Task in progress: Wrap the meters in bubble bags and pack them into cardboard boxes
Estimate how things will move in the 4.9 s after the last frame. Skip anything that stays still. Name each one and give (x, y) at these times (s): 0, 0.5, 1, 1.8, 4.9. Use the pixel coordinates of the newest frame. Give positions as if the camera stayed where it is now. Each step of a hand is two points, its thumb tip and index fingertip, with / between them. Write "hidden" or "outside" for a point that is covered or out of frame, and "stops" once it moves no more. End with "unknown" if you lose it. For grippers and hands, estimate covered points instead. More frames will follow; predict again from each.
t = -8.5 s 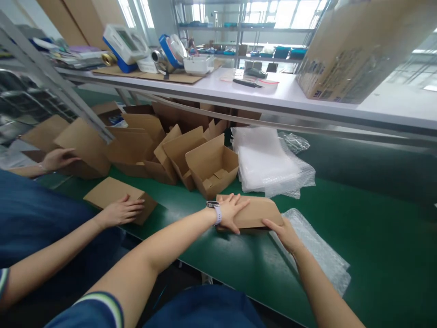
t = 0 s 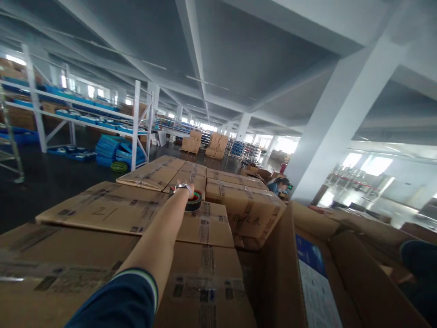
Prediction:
orange tape dispenser: (193, 200) (210, 211) hidden hidden (332, 230)
left hand: (200, 194)/(193, 189) (222, 200)/(224, 200) unknown

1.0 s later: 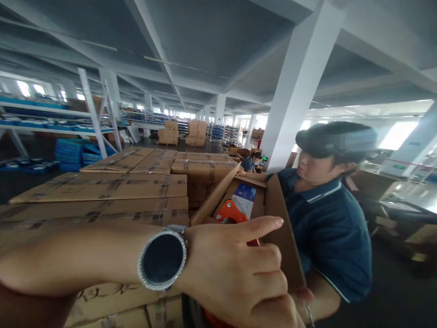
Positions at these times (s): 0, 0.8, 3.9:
orange tape dispenser: (230, 220) outside (257, 173)
left hand: (271, 304)/outside outside unknown
right hand: (306, 146)/(293, 152) (333, 209)/(308, 189) (253, 176)/(255, 174)

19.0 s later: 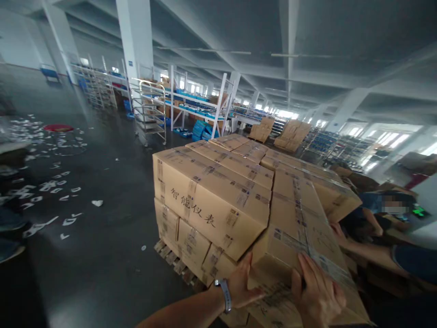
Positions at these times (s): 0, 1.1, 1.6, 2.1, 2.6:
left hand: (263, 298)/(252, 254) outside unknown

